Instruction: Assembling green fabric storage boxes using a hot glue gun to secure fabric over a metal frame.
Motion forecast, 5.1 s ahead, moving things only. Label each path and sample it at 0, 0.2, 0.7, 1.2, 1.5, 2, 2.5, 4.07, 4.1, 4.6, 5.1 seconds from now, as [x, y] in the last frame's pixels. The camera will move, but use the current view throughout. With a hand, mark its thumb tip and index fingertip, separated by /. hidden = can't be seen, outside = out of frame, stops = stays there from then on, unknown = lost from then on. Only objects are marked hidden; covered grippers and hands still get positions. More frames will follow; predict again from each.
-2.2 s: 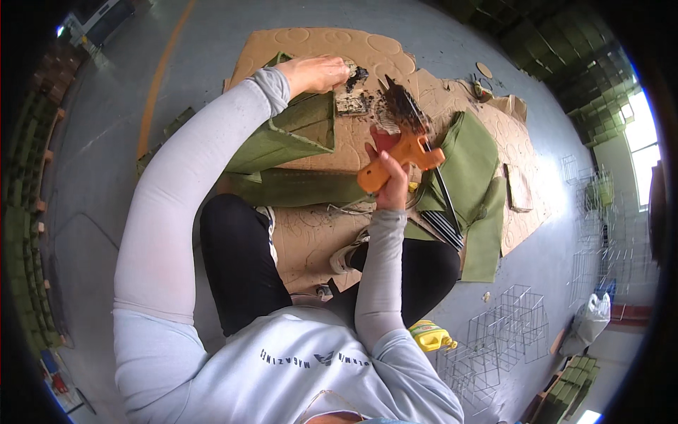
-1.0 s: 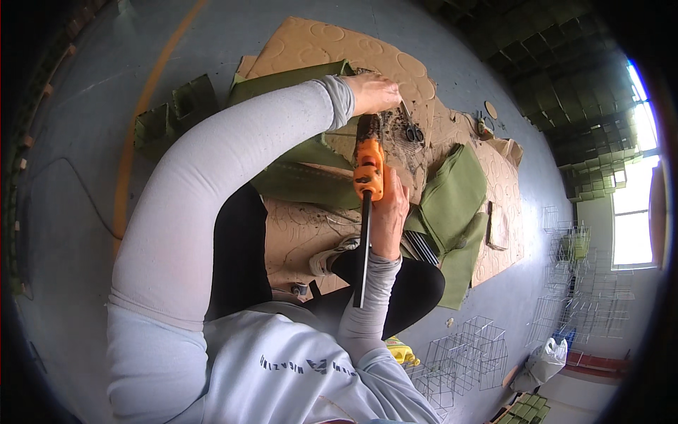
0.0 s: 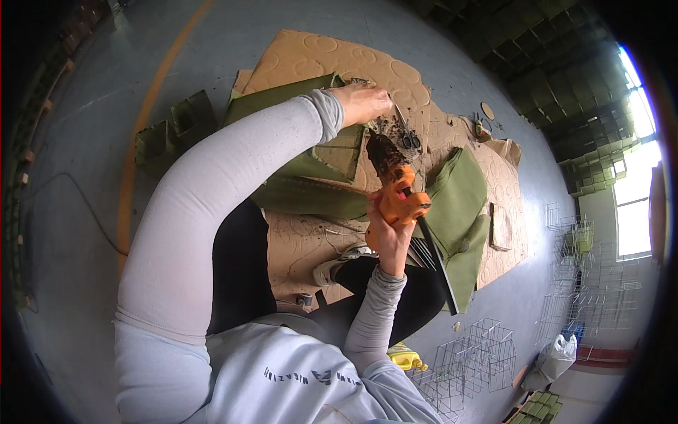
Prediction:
orange hot glue gun: [396, 185] [401, 187] [415, 175] [384, 133] [380, 133] [387, 138] stops
green fabric box with wire frame: [307, 143] [307, 146] [302, 134] [294, 135] [291, 128] [275, 112] [279, 128] [277, 114] [277, 114] [278, 114] [281, 108]
left hand: [380, 108]/[376, 109] [376, 109]/[374, 108] [352, 102]/[349, 94] [336, 105]/[334, 93] [345, 107]/[351, 96] [325, 102]/[343, 93] [271, 71]/[266, 38] [301, 153]/[290, 158] [300, 153]/[289, 159] [290, 154]/[282, 157] [298, 151]/[304, 137]
right hand: [371, 208]/[378, 196] [378, 208]/[388, 193] [389, 177]/[393, 167] [371, 132]/[366, 132] [373, 139]/[368, 150] [323, 123]/[319, 102] [311, 92]/[312, 82] [324, 90]/[323, 73] [323, 90]/[322, 74] [325, 90]/[326, 73] [328, 80]/[330, 66]

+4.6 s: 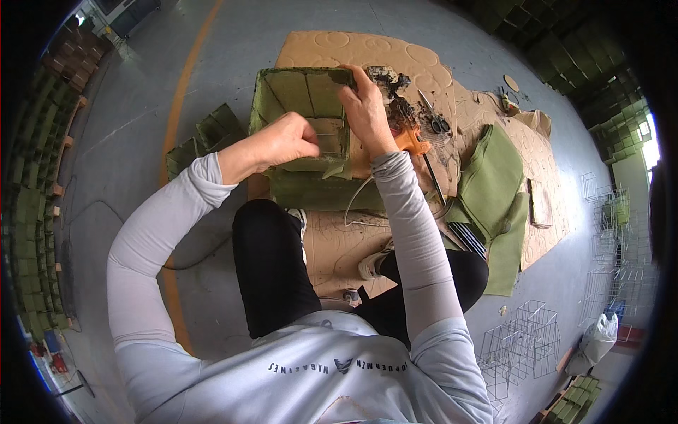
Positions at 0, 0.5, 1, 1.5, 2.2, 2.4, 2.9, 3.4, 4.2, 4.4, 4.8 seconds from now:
green fabric box with wire frame: [302, 119] [304, 112] [304, 113] [308, 115] [311, 114] [313, 113] [325, 155] [348, 186] [339, 190] [341, 180] [319, 120]
left hand: [319, 156]/[312, 160] [326, 153]/[330, 139] [327, 140]/[326, 135] [311, 146]/[311, 136] [315, 148]/[311, 141] [318, 149]/[313, 142] [326, 220]/[326, 210] [339, 260]/[347, 246] [341, 258]/[344, 248] [336, 249]/[341, 238] [327, 175]/[325, 167]
right hand: [344, 88]/[342, 71] [345, 78]/[344, 63] [358, 126]/[361, 106] [356, 155]/[347, 141] [355, 148]/[346, 116] [354, 159]/[346, 136] [391, 182]/[399, 195] [377, 242]/[371, 264] [376, 268]/[382, 260] [374, 257]/[370, 238] [357, 188]/[353, 170]

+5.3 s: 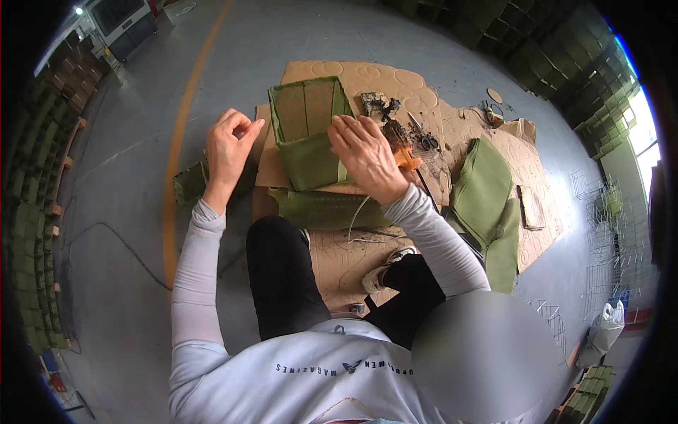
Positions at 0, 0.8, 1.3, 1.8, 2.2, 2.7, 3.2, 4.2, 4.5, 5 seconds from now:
orange hot glue gun: [404, 156] [404, 156] [404, 156] [404, 156] [404, 156] [404, 156] [404, 156] [409, 154] [432, 140] [359, 136]
left hand: [260, 121]/[247, 129] [371, 211]/[369, 210] [372, 207]/[369, 206] [367, 220]/[357, 219] [371, 229]/[357, 226] [304, 137]/[302, 131] [335, 102]/[323, 104] [310, 133]/[302, 114] [305, 127]/[299, 117] [290, 119]/[292, 113]
right hand: [343, 150]/[336, 126] [381, 215]/[369, 207] [380, 218]/[377, 226] [389, 180]/[387, 165] [348, 143]/[348, 137] [337, 136]/[337, 124] [384, 172]/[384, 169] [404, 157]/[402, 158] [421, 157]/[422, 141] [361, 168]/[357, 150]

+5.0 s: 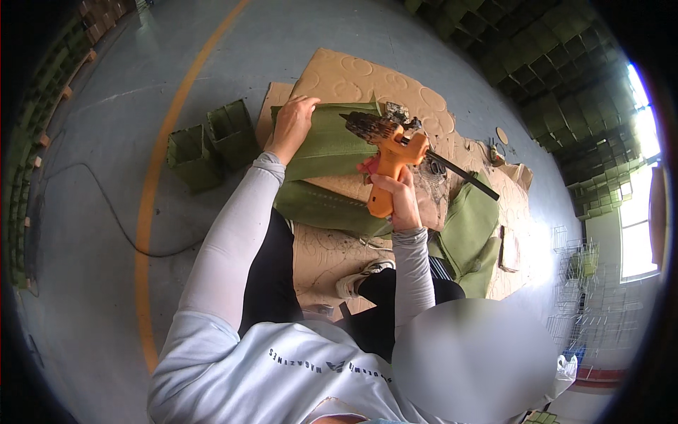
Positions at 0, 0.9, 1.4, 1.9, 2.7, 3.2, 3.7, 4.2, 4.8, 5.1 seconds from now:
orange hot glue gun: [394, 148] [380, 137] [410, 149] [436, 140] [394, 95] [378, 79] [382, 75] [381, 75] [385, 78] [388, 70]
left hand: [313, 106]/[316, 101] [316, 108]/[319, 104] [321, 118]/[320, 117] [320, 121]/[321, 118] [322, 122]/[322, 121] stops
right hand: [377, 178]/[377, 158] [365, 164]/[365, 153] [399, 169]/[398, 149] [453, 162]/[427, 159] [433, 103]/[383, 115] [418, 80]/[368, 101] [424, 74]/[375, 96] [423, 74]/[374, 98] [426, 78]/[376, 97] [433, 75]/[381, 87]

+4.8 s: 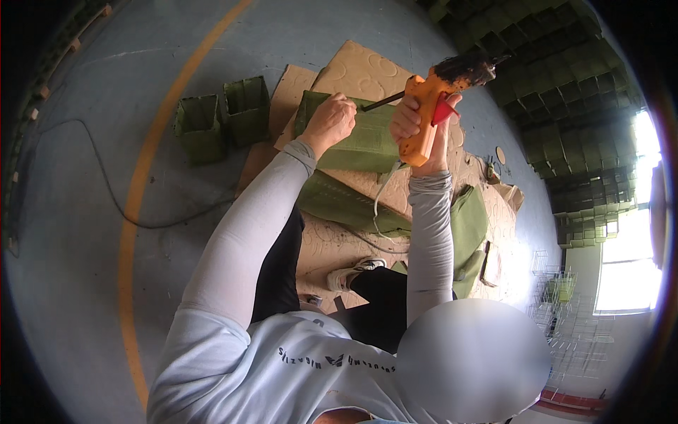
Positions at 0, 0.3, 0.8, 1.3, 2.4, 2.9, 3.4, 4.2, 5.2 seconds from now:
orange hot glue gun: [434, 91] [440, 85] [434, 83] [441, 84] [459, 85] [435, 87] [499, 131] [418, 166] [422, 164]
green fabric box with wire frame: [350, 132] [349, 132] [348, 133] [350, 133] [352, 133] [349, 132] [357, 134] [352, 133] [328, 122]
left hand: [349, 116]/[350, 114] [349, 117]/[351, 114] [349, 117]/[349, 114] [349, 117]/[351, 114] [350, 118]/[352, 114] [350, 118]/[351, 114] [349, 115]/[352, 112] [341, 113]/[344, 110] [322, 92]/[327, 89]
right hand: [464, 98]/[416, 105] [472, 97]/[425, 98] [465, 95]/[418, 94] [472, 96]/[427, 95] [486, 94]/[440, 96] [462, 94]/[418, 93] [509, 137]/[475, 131] [415, 154]/[405, 158] [441, 372]/[435, 376]

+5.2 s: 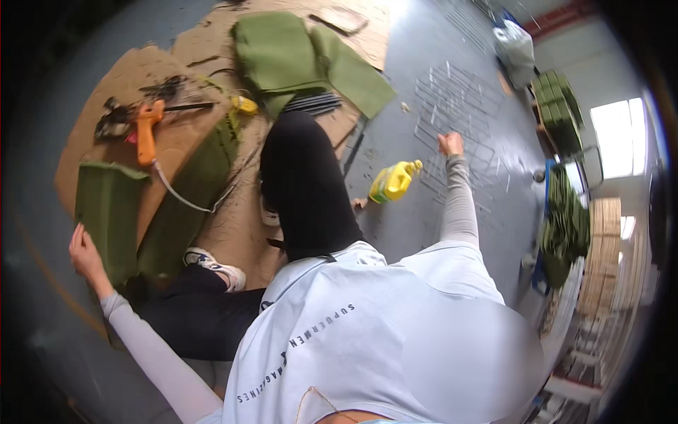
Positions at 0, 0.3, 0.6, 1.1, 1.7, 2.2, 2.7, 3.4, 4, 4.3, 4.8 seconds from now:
left hand: [84, 228]/[82, 221] [81, 226]/[79, 219] [90, 229]/[88, 221] [94, 224]/[93, 218] [94, 218]/[92, 212] [94, 219]/[92, 214] [93, 218]/[91, 213] [92, 222]/[90, 216] stops
right hand: [432, 128]/[435, 135] [429, 163]/[422, 174] [420, 164]/[418, 176] [407, 101]/[408, 113] [113, 195]/[124, 201] [106, 198]/[109, 196] [161, 206]/[162, 198] [158, 218]/[161, 203] [116, 225]/[105, 202] [106, 230]/[99, 213] [106, 220]/[104, 199]

